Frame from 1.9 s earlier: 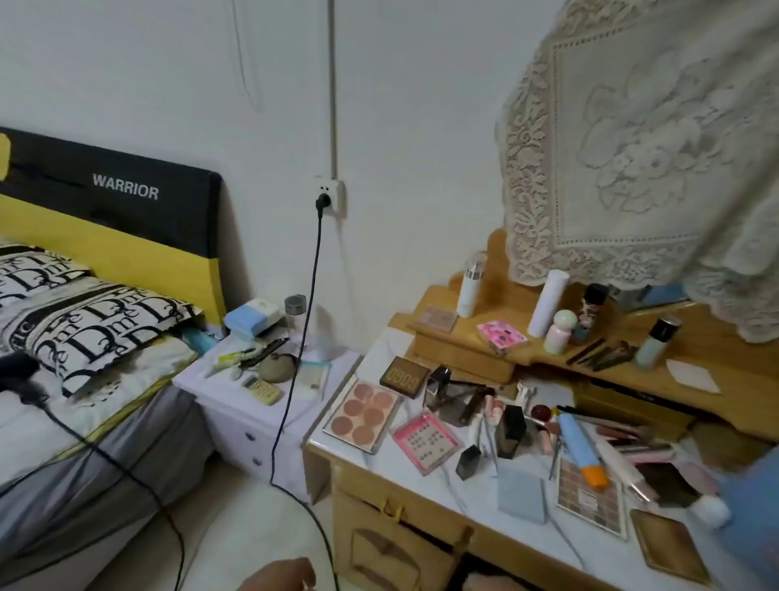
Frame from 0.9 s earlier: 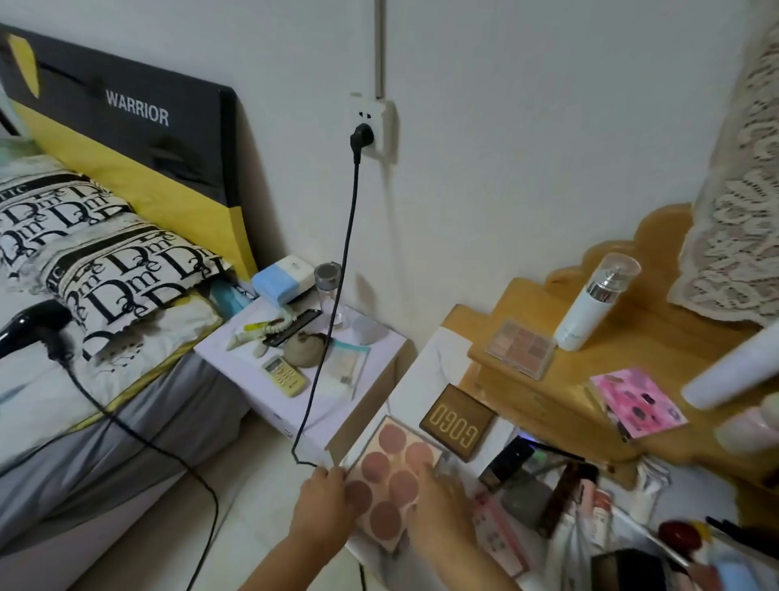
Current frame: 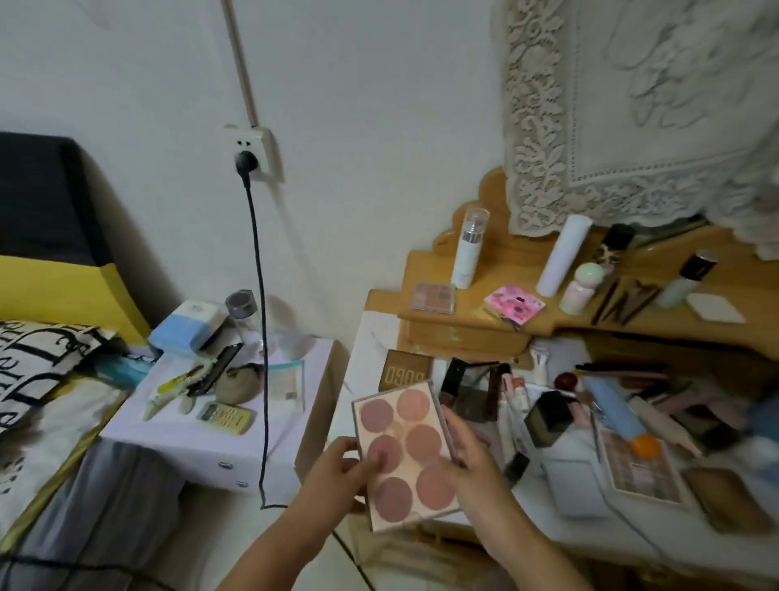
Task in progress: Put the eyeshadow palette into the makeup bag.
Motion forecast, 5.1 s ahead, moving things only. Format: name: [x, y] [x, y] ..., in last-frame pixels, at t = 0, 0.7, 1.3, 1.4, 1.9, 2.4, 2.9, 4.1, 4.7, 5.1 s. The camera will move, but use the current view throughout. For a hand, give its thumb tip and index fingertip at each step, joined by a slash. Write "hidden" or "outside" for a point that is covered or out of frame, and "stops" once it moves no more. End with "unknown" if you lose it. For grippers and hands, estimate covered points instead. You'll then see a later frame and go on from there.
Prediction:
six-pan blush palette: [405, 455] outside outside outside outside outside outside hidden hidden hidden
pink false eyelash box: [456, 445] [456, 445] [456, 445] [456, 445] [456, 445] [456, 445] [456, 445] [456, 445] [437, 457] [434, 458]
left hand: [382, 453]/[377, 450] [721, 569]/[739, 587] outside outside outside outside outside [484, 491]/[476, 485] [393, 466]/[396, 466] [371, 477]/[368, 477]
right hand: [420, 453]/[423, 408] outside outside outside outside outside outside [608, 521]/[591, 505] [445, 441]/[438, 415] [439, 472]/[441, 402]

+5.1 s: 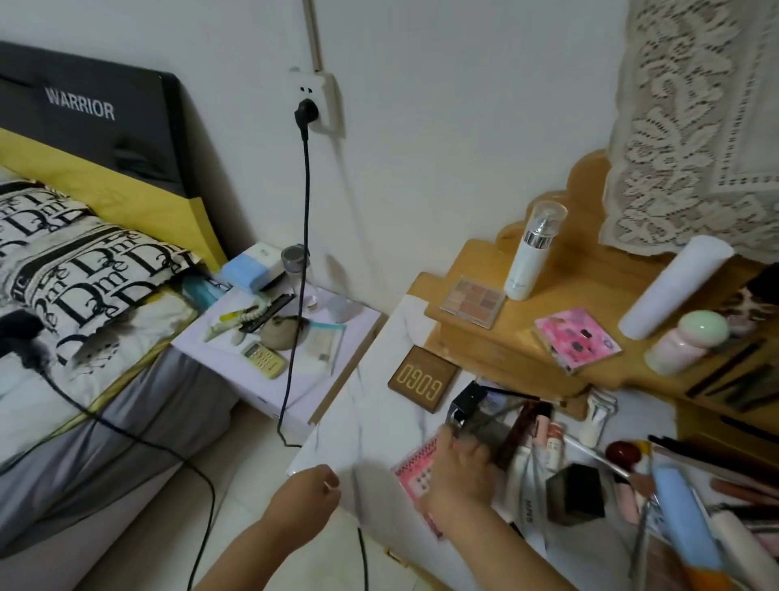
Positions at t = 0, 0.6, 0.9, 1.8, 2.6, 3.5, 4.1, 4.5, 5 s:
pink false eyelash box: [421, 480] [490, 553] outside outside outside outside stops
left hand: [338, 478]/[341, 475] [441, 506]/[456, 530] [591, 583]/outside outside outside outside outside outside outside
right hand: [416, 500]/[447, 423] [507, 548]/[509, 502] outside outside outside outside outside outside outside

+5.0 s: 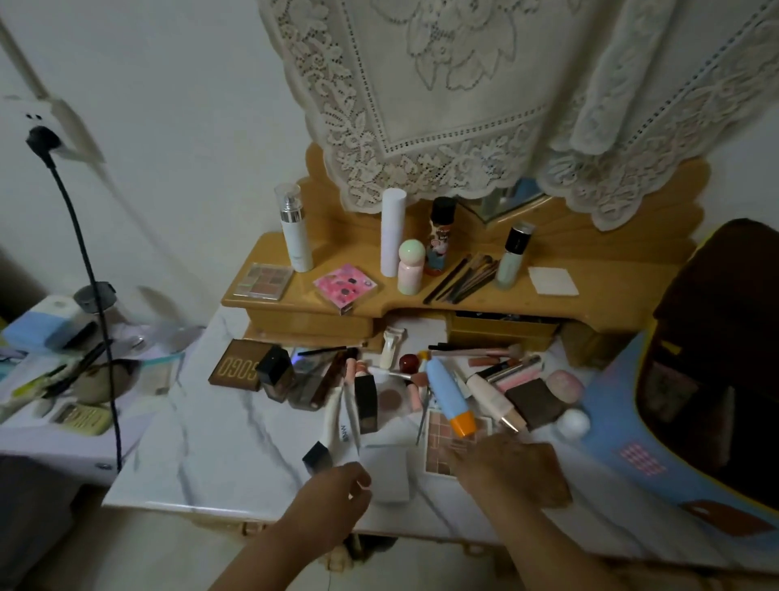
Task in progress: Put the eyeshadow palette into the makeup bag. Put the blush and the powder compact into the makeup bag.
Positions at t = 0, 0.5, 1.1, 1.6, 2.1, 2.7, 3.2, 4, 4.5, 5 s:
white-edged eyeshadow palette: [453, 444] [463, 439] [527, 399] [753, 335] [646, 375] [656, 395] [667, 402] stops
left hand: [372, 481]/[377, 477] [418, 456]/[423, 454] [477, 397]/[493, 401] [589, 367]/[594, 368] [653, 358]/[649, 315] [609, 370]/[607, 377] [490, 431]/[494, 425] outside [148, 451]/[151, 448] [164, 369]/[165, 367]
right hand: [443, 437]/[496, 445] [474, 439]/[502, 425] [549, 391]/[543, 374] outside [671, 384]/[679, 366] [676, 378]/[670, 367] [569, 465]/[574, 460] outside [211, 419]/[207, 410] [209, 366]/[234, 335]

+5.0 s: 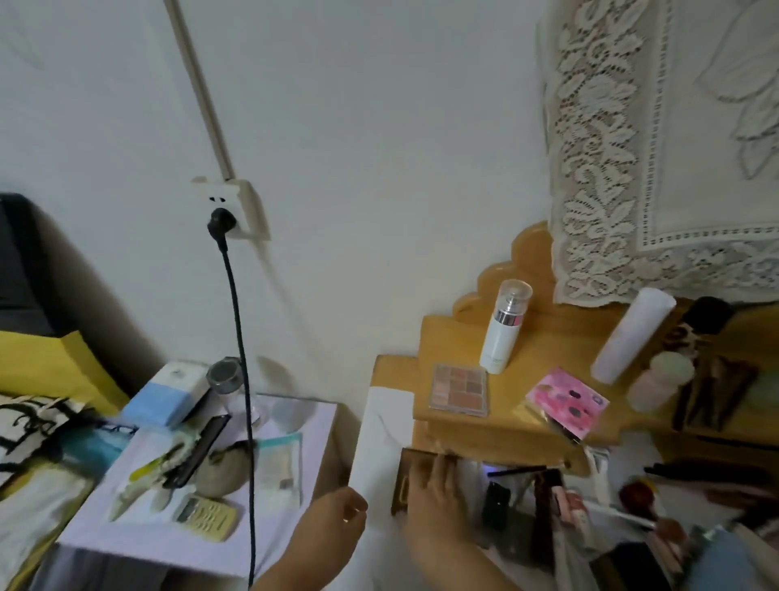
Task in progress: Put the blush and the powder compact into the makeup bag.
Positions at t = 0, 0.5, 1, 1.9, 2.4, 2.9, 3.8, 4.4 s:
brown GOGO palette: [416, 483] [416, 491] [409, 512] outside outside outside outside outside
small clear nine-pan palette: [459, 390] [459, 390] [432, 385] outside outside outside outside outside
left hand: [362, 508]/[371, 511] [426, 386]/[414, 377] [427, 390]/[413, 370] outside outside outside outside outside
right hand: [400, 496]/[416, 449] [383, 498]/[446, 466] [422, 491]/[439, 469] outside outside outside outside outside

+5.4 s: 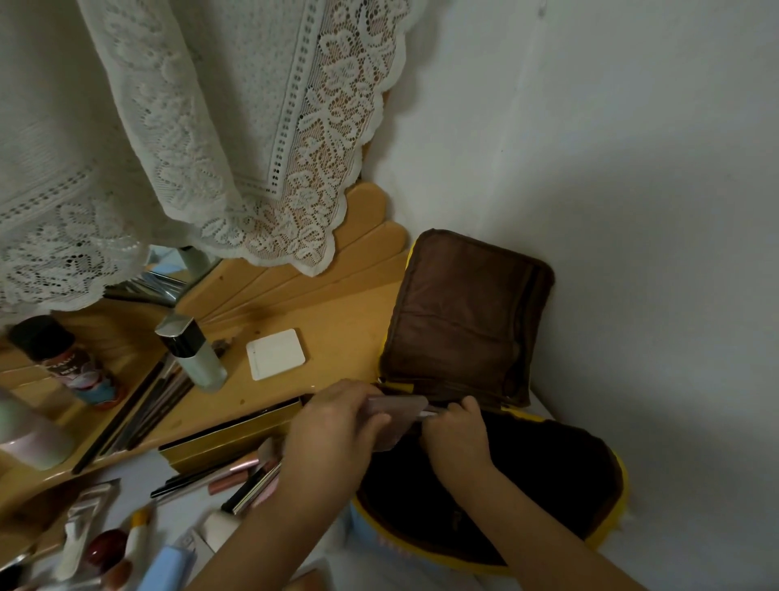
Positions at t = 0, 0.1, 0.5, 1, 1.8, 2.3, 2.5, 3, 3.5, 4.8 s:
small clear nine-pan palette: [392, 420] [414, 434] [413, 439] [412, 443] [422, 455] [406, 501] stops
gold powder compact: [307, 582] [307, 582] [307, 582] [307, 582] [307, 582] [307, 582] [307, 582] [307, 582] outside [408, 437]
left hand: [386, 401]/[388, 383] [414, 431]/[414, 409] [422, 482]/[428, 472] [387, 417]/[394, 399] [393, 425]/[400, 403] [403, 461]/[409, 443] [323, 524]/[333, 517] outside outside [408, 462]/[415, 455]
right hand: [438, 487]/[441, 474] [437, 483]/[441, 472] [437, 446]/[424, 417] [430, 499]/[430, 440] [446, 421]/[434, 392] [444, 450]/[428, 440] [407, 513]/[403, 530] outside/[309, 583] outside/[322, 572] [424, 504]/[423, 471]

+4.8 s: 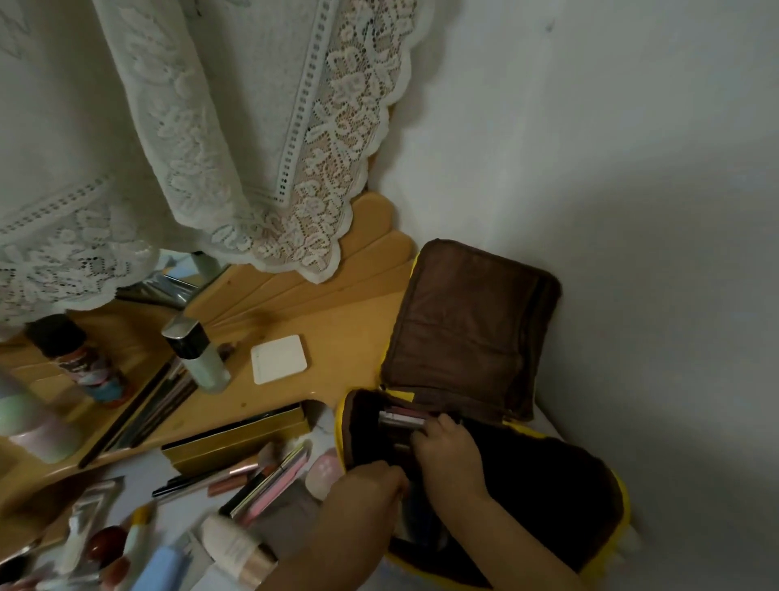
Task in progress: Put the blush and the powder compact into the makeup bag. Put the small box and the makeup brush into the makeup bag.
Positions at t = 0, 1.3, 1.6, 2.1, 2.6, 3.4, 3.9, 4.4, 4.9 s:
gold powder compact: [408, 448] [413, 475] [413, 460] [409, 461] [419, 463] [419, 464] [421, 462] [407, 471] [407, 471]
left hand: [403, 474]/[412, 467] [389, 467]/[390, 469] [393, 437]/[392, 410] [406, 435]/[400, 413] [402, 464]/[412, 435] [385, 440]/[391, 449] [381, 449]/[390, 452] [382, 473]/[386, 474] outside
right hand: [420, 518]/[420, 483] [424, 448]/[438, 441] [418, 501]/[430, 476] [417, 511]/[422, 476] [456, 433]/[461, 419] [476, 442]/[474, 427] [482, 448]/[480, 432] [433, 469]/[419, 467] outside

